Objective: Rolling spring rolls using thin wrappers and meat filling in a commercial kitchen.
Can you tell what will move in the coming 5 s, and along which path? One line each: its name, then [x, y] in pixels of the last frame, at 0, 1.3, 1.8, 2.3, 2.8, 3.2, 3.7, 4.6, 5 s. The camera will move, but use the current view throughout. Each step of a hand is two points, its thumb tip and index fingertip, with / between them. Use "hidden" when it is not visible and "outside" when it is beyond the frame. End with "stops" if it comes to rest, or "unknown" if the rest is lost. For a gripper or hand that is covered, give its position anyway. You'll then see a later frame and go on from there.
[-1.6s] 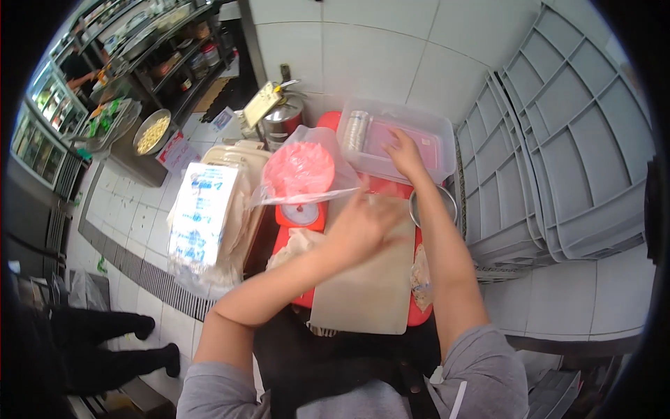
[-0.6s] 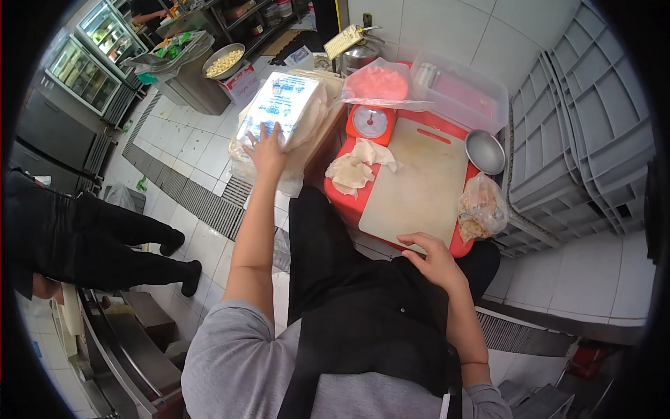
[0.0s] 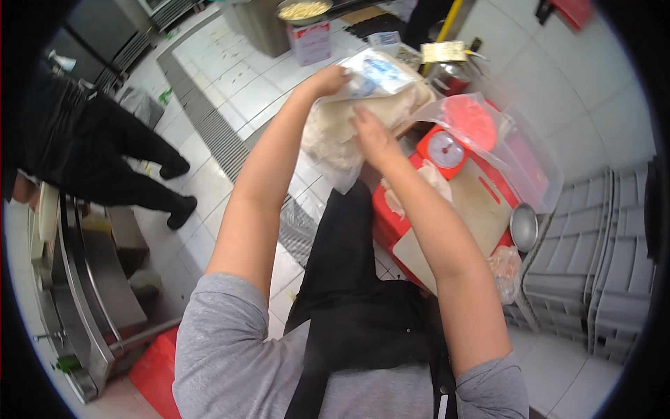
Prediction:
white plastic packet with blue print: [368, 75] [372, 62] [368, 55] [339, 78] [357, 68] stops
torn thin spring roll wrapper: hidden [351, 109] [358, 97] [394, 89] [364, 99] [367, 96] [385, 81] [489, 240] [508, 235]
left hand: [353, 78]/[345, 78] [353, 63]/[353, 56] [345, 54]/[345, 49] [347, 112]/[347, 85] [327, 114]/[334, 111] [343, 119]/[334, 107] [325, 74]/[327, 67] [481, 205]/[489, 176] [487, 218]/[495, 216]
right hand: [357, 139]/[352, 120] [371, 116]/[365, 98] [362, 120]/[361, 103] [411, 32]/[402, 38] [383, 91]/[389, 84] [353, 118]/[358, 109] [444, 48]/[434, 48] [537, 207]/[528, 204] [516, 265]/[521, 249]

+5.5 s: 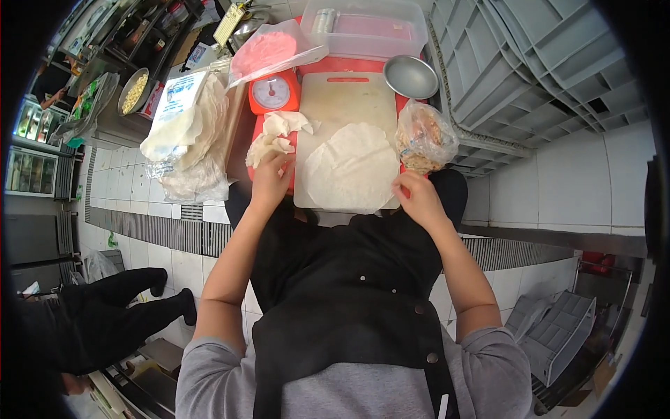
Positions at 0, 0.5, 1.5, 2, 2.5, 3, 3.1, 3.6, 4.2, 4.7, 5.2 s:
torn thin spring roll wrapper: [351, 168] [354, 178] [351, 166] [340, 172] [344, 171] [333, 160] [335, 170] [349, 99] [349, 168] [351, 171] [340, 162]
left hand: [296, 168]/[296, 161] [371, 149]/[393, 141] [303, 137]/[305, 124] [298, 173]/[291, 150] [292, 172]/[294, 165] [287, 155]/[288, 149] [281, 146]/[280, 141] [273, 103]/[271, 94] [300, 198]/[307, 191] [299, 201]/[299, 196] [344, 208]/[345, 181]
right hand: [396, 192]/[398, 185] [383, 171]/[389, 156] [386, 138]/[380, 104] [385, 181]/[381, 166] [365, 214]/[366, 198] [371, 190]/[373, 184] [393, 166]/[395, 163] [432, 85]/[429, 81] [393, 202]/[392, 198] [395, 213]/[402, 208] [351, 169]/[350, 132]

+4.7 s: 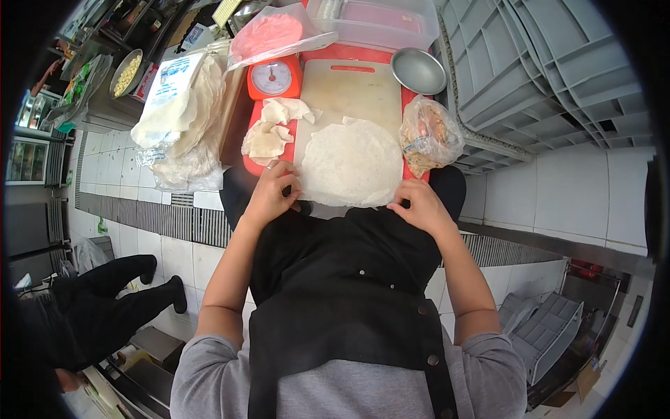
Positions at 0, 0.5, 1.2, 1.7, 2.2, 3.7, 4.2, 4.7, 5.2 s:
torn thin spring roll wrapper: [351, 162] [340, 153] [279, 110] [283, 112] hidden [282, 111] stops
round thin spring roll wrapper: [165, 118] [165, 118] [160, 121] [171, 127] [257, 133] [352, 147] [347, 159] [341, 157] [341, 157]
left hand: [296, 192]/[296, 187] [342, 201]/[345, 173] [196, 110]/[189, 101] [175, 110]/[175, 111] [235, 96]/[233, 95] [303, 152]/[294, 151] [296, 169]/[286, 156] [417, 164]/[402, 116] [414, 153]/[412, 124]
right hand: [395, 208]/[401, 203] [350, 160]/[351, 122] [293, 119]/[282, 103] [299, 134]/[295, 103] [257, 134]/[264, 108] [377, 195]/[379, 191] [393, 194]/[396, 190] [427, 120]/[432, 118] [421, 126]/[414, 113]

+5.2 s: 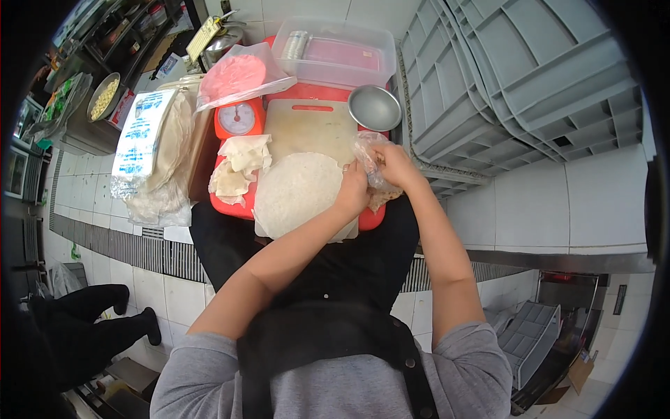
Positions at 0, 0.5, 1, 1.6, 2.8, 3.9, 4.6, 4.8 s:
portion of meat filling: hidden hidden hidden [390, 157] [234, 78] stops
left hand: [370, 188]/[368, 160] [366, 183]/[368, 168] [366, 187]/[371, 170] [286, 160]/[286, 145] [205, 172]/[202, 166] [200, 176]/[196, 171] [211, 170]/[208, 165] [213, 169]/[209, 164]
right hand: [376, 162]/[370, 150] [376, 174]/[370, 156] [379, 171]/[373, 163] [390, 168]/[387, 159] [257, 71]/[254, 60] [386, 170]/[384, 167] [257, 69]/[260, 65] [245, 58]/[245, 55]

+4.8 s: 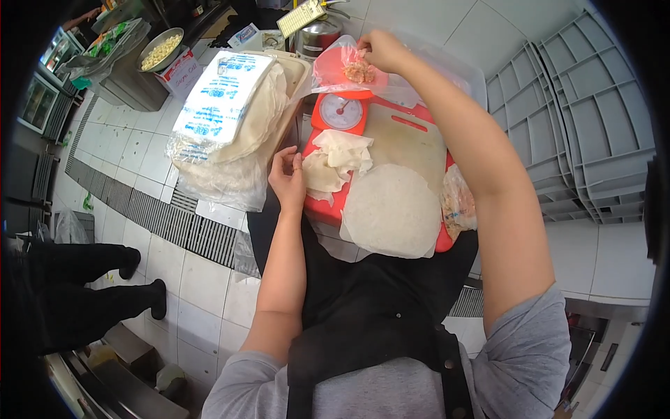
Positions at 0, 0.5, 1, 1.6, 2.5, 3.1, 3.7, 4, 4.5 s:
right hand: [363, 53]/[360, 49] [373, 51]/[371, 47] [470, 181]/[469, 180] [458, 200]/[460, 198] [468, 158]/[475, 158] [373, 46]/[369, 40] [380, 43]/[376, 39] [371, 60]/[357, 49] [373, 68]/[355, 52]

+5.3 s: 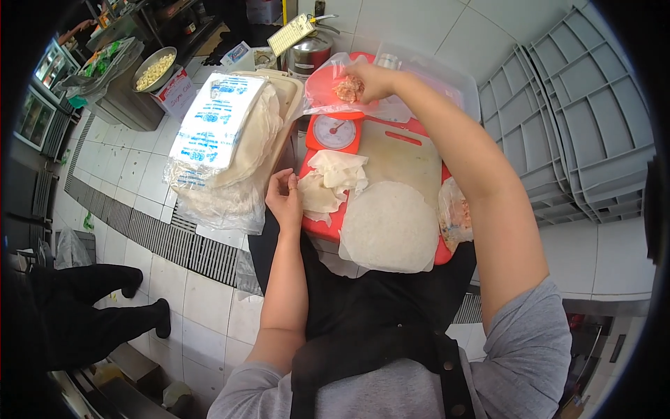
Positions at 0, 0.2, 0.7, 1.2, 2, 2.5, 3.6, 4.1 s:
portion of meat filling: [349, 88] [346, 88] [342, 94] [380, 64] [405, 213] [377, 225] [365, 233] [363, 232]
clear plastic scale liner: [335, 87] [335, 87] [330, 88] [355, 82] [342, 86] stops
left hand: [293, 176]/[291, 171] [302, 165]/[297, 158] [315, 121]/[325, 104] [327, 112]/[335, 99] [346, 191]/[355, 177] [375, 242]/[374, 208] [358, 241]/[358, 225] [361, 243]/[359, 224]
right hand: [359, 96]/[344, 78] [352, 101]/[343, 79] [346, 103]/[335, 91] [384, 56]/[379, 45] [407, 223]/[400, 206] [375, 231]/[379, 211] [365, 238]/[367, 227] [367, 237]/[367, 225]

